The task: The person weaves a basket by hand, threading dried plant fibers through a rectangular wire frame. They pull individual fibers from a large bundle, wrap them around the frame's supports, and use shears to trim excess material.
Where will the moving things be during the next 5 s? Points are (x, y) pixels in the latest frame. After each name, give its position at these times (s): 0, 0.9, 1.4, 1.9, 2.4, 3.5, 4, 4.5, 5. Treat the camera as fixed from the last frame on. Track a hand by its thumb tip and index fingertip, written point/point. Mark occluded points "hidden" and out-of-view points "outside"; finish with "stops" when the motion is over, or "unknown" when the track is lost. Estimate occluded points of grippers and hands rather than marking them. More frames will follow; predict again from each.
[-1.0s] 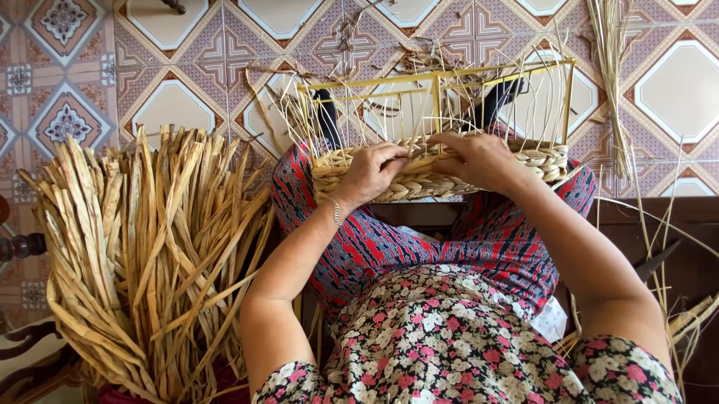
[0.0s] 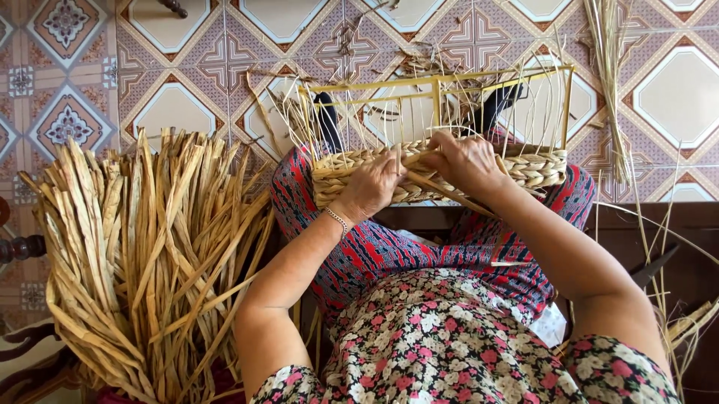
woven basket on yellow wire frame: (436, 141) (433, 141) (432, 141) (429, 142) (430, 139) (426, 141) (422, 143) stops
golden dried fiber strand: (447, 192) (473, 163) (481, 166) (468, 177) (456, 188) (479, 164) (491, 154) (404, 105) (397, 71)
long brownish dried fiber strand: hidden (463, 194) (569, 196) (575, 179) (536, 147) (549, 194) stops
left hand: (404, 168)/(401, 156) (421, 151)/(416, 156) (417, 176)/(424, 157) (420, 165)/(419, 155) (413, 173)/(412, 158) (410, 154)/(391, 148) (423, 155)/(420, 152) (410, 145)/(399, 138) (411, 156)/(420, 158)
right hand: (420, 157)/(435, 148) (479, 182)/(479, 171) (449, 166)/(450, 166) (440, 148)/(455, 146) (429, 160)/(442, 160) (452, 144)/(448, 144) (470, 148)/(461, 154) (442, 153)/(451, 149) (421, 126)/(417, 116)

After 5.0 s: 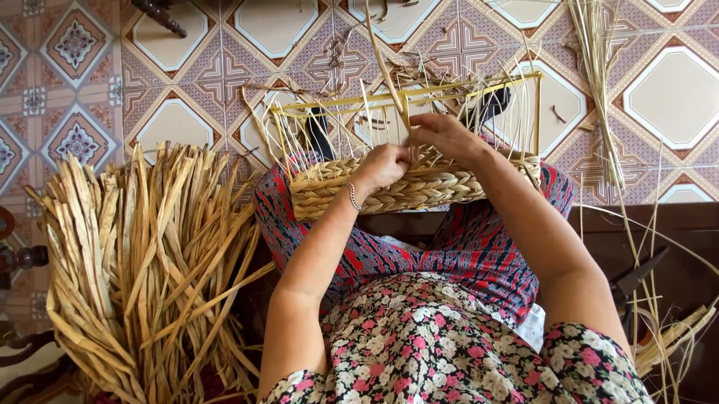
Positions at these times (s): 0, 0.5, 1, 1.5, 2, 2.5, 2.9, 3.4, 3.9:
golden dried fiber strand: (388, 81) (409, 115) (406, 123) (468, 175) (466, 189) (451, 179) (479, 230) (473, 211) (469, 217)
long brownish dried fiber strand: (540, 198) (539, 205) (449, 199) (471, 201) (523, 182) (537, 171) (565, 153) (556, 154) (543, 180)
left hand: (405, 163)/(414, 165) (410, 169)/(412, 168) (416, 168)/(407, 176) (416, 156)/(410, 157) (432, 163)/(418, 165) (416, 177)/(428, 159) (436, 174)/(430, 170) (424, 172)/(422, 167) (424, 156)/(423, 143)
right hand: (413, 133)/(409, 124) (439, 155)/(442, 159) (453, 161)/(450, 180) (550, 175)/(526, 179) (478, 192)/(485, 191) (462, 161)/(472, 162) (473, 145)/(490, 153) (439, 164)/(456, 160) (444, 174)/(460, 171)

